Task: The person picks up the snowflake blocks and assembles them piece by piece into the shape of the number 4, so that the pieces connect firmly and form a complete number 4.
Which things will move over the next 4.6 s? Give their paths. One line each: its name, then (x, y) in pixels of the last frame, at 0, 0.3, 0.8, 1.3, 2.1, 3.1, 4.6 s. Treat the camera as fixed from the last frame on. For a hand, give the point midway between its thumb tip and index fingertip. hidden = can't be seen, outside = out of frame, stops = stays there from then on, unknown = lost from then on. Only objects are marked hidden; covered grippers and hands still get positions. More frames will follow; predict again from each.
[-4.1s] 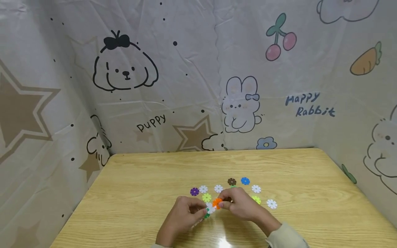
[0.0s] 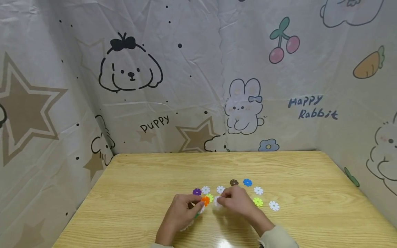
green and white snowflake block assembly: (198, 214) (200, 216) (202, 218) (203, 214) (205, 208) hidden (192, 211)
orange snowflake block: (205, 200) (208, 203) (211, 204) (210, 203) (209, 199) (205, 199) (198, 196)
white snowflake block: (218, 201) (217, 197) (216, 196) (215, 197) (215, 194) (210, 194) (202, 190)
left hand: (204, 200) (207, 203) (210, 204) (208, 202) (207, 197) (205, 197) (197, 194)
right hand: (218, 200) (218, 196) (216, 195) (216, 197) (215, 196) (212, 192) (209, 198)

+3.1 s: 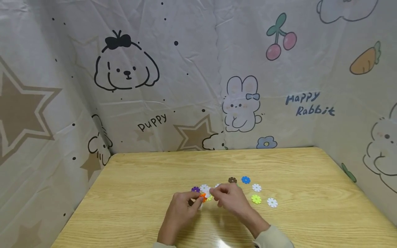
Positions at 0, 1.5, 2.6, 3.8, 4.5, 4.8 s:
white snowflake block: (208, 192) (201, 189) (201, 189) (208, 195) stops
yellow-green snowflake block: (209, 198) (207, 195) (211, 198) (214, 189) stops
left hand: (203, 195) (196, 192) (196, 194) (202, 201) stops
right hand: (210, 191) (207, 197) (215, 199) (214, 190) stops

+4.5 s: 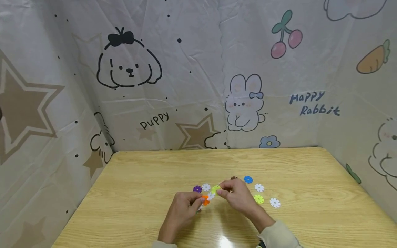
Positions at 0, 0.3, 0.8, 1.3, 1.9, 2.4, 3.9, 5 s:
green and white snowflake block assembly: (200, 209) (200, 209) (202, 210) (212, 202) (214, 205) (210, 200) (205, 196) (204, 195)
orange snowflake block: (205, 200) (206, 199) (210, 197) (218, 189) (216, 192) (210, 186) (201, 183) (200, 182)
white snowflake block: (211, 195) (211, 194) (215, 191) (222, 183) (216, 185) (209, 179) (199, 177) (198, 176)
yellow-green snowflake block: (216, 189) (216, 188) (219, 184) (224, 176) (216, 177) (209, 171) (197, 170) (195, 168)
left hand: (205, 198) (205, 197) (208, 196) (211, 207) (212, 216) (211, 212) (209, 204) (208, 203)
right hand: (217, 190) (216, 189) (219, 184) (225, 176) (217, 176) (218, 175) (240, 199) (240, 204)

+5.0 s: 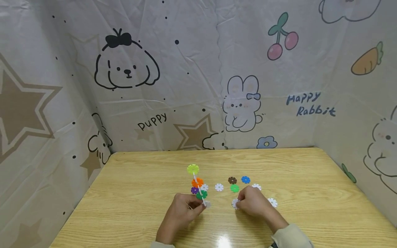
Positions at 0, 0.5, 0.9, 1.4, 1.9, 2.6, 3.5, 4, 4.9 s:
white snowflake block: (195, 176) (198, 177) (200, 177) (201, 177) (204, 179) (203, 178) (201, 182) (199, 183) (193, 185)
yellow-green snowflake block: (193, 169) (196, 169) (198, 170) (199, 170) (203, 172) (201, 171) (200, 176) (197, 176) (190, 179)
white snowflake block: (236, 203) (229, 198) (220, 197) (215, 198) (212, 201) (211, 201) (213, 203) (212, 203) (209, 202)
right hand: (237, 204) (232, 198) (221, 196) (217, 198) (217, 200) (215, 200) (218, 202) (216, 203) (226, 192)

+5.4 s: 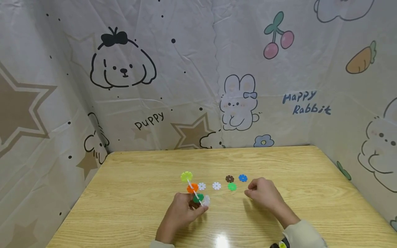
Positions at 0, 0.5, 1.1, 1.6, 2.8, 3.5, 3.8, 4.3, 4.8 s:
yellow-green snowflake block: (187, 176) (187, 177) (189, 177) (191, 176) (193, 176) (195, 172) (192, 170) (192, 172) (193, 175)
yellow-green snowflake block: hidden (252, 195) (252, 195) (244, 194) (214, 196) (212, 194) (211, 195) stops
left hand: (204, 205) (204, 206) (204, 207) (206, 206) (208, 206) (208, 201) (208, 203) (207, 199) (205, 196)
right hand: (245, 190) (253, 196) (253, 195) (244, 194) (215, 195) (213, 194) (213, 195) (212, 195) (209, 196)

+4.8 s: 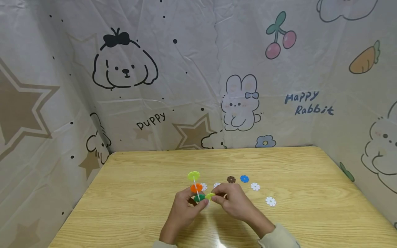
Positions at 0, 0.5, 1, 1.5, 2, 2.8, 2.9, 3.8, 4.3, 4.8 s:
green and white snowflake block assembly: (199, 198) (196, 198) (187, 195) (182, 195) (180, 195) (182, 196) (182, 196) (184, 196) (186, 197) (188, 198)
orange snowflake block: (196, 188) (193, 188) (185, 185) (180, 184) (179, 184) (181, 185) (182, 185) (184, 186) (186, 187) (189, 188)
white snowflake block: (195, 183) (192, 183) (184, 179) (179, 178) (179, 178) (181, 179) (182, 179) (184, 180) (186, 181) (190, 182)
yellow-green snowflake block: (194, 176) (191, 176) (183, 172) (179, 170) (177, 170) (180, 172) (181, 172) (184, 173) (186, 174) (189, 176)
white snowflake block: (206, 203) (204, 203) (196, 202) (189, 200) (188, 200) hidden hidden hidden hidden hidden
yellow-green snowflake block: (210, 196) (207, 197) (198, 194) (193, 193) (192, 192) (193, 194) (193, 194) (194, 195) (196, 195) (198, 196)
left hand: (207, 196) (204, 194) (196, 191) (190, 192) (189, 192) (190, 193) (189, 193) (192, 192) (194, 193) (196, 194)
right hand: (210, 196) (209, 196) (211, 192) (207, 187) (204, 184) (203, 187) (203, 186) (207, 189) stops

